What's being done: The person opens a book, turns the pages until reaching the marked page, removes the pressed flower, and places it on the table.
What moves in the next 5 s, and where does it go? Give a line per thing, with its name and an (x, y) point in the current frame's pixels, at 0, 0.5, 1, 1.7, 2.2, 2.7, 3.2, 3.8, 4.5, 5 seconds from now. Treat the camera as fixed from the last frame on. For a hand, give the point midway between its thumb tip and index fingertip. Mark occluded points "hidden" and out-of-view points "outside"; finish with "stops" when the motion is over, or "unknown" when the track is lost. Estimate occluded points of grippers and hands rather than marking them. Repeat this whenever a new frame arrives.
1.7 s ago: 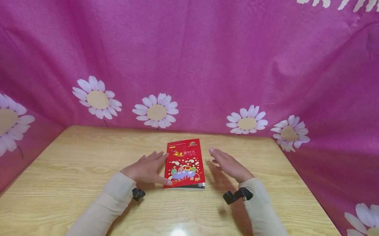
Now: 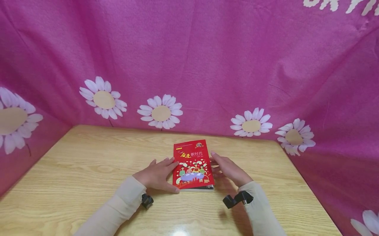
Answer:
red paperback book: (193, 165) (193, 163) (192, 164) (189, 166) (181, 163) (176, 163) (175, 163) (176, 164) (178, 165) (179, 165)
left hand: (181, 174) (180, 173) (179, 172) (157, 159) (150, 149) (152, 140) (162, 158) (163, 164) (165, 166) (166, 167)
right hand: (210, 154) (209, 150) (204, 151) (179, 161) (174, 166) (171, 170) (170, 170) (169, 172) (172, 173) (197, 158)

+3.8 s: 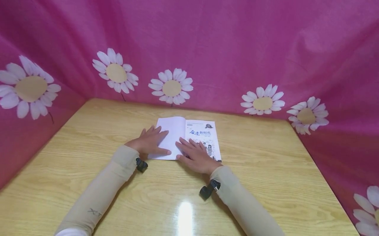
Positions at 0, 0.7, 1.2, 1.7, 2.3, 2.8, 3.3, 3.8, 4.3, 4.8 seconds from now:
red paperback book: (185, 140) (188, 141) (188, 141) (192, 141) stops
right hand: (180, 147) (182, 148) (206, 135) (218, 132) (216, 136) unknown

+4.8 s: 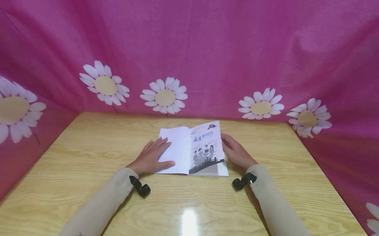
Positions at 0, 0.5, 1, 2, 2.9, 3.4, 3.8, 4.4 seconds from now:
left hand: (176, 150) (173, 144) (171, 140) (158, 129) (173, 143) (174, 147) (175, 150) (176, 151)
right hand: (217, 137) (198, 145) (191, 154) (188, 160) unknown

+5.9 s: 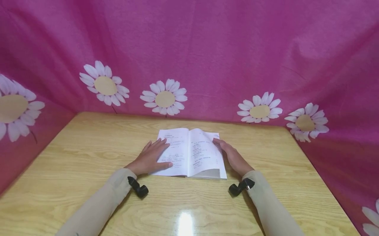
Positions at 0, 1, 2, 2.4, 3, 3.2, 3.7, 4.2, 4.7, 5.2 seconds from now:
right hand: (218, 140) (219, 141) (201, 149) (194, 154) (190, 156) (189, 158) (188, 159) (187, 161) stops

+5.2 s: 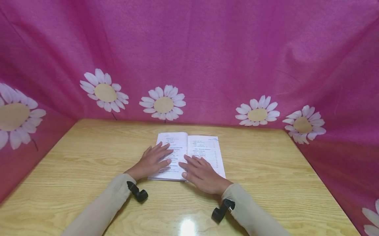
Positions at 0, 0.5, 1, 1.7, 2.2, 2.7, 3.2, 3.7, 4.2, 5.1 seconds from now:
right hand: (184, 166) (184, 167) (194, 159) (206, 153) (210, 152) (209, 153) unknown

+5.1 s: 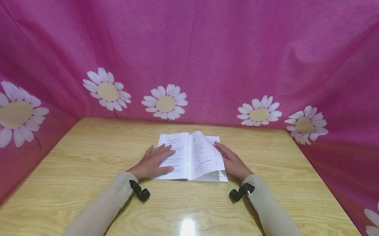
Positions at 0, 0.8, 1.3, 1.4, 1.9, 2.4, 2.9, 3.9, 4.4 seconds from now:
right hand: (216, 147) (219, 144) (209, 149) (206, 150) (193, 157) (190, 159) (189, 160) unknown

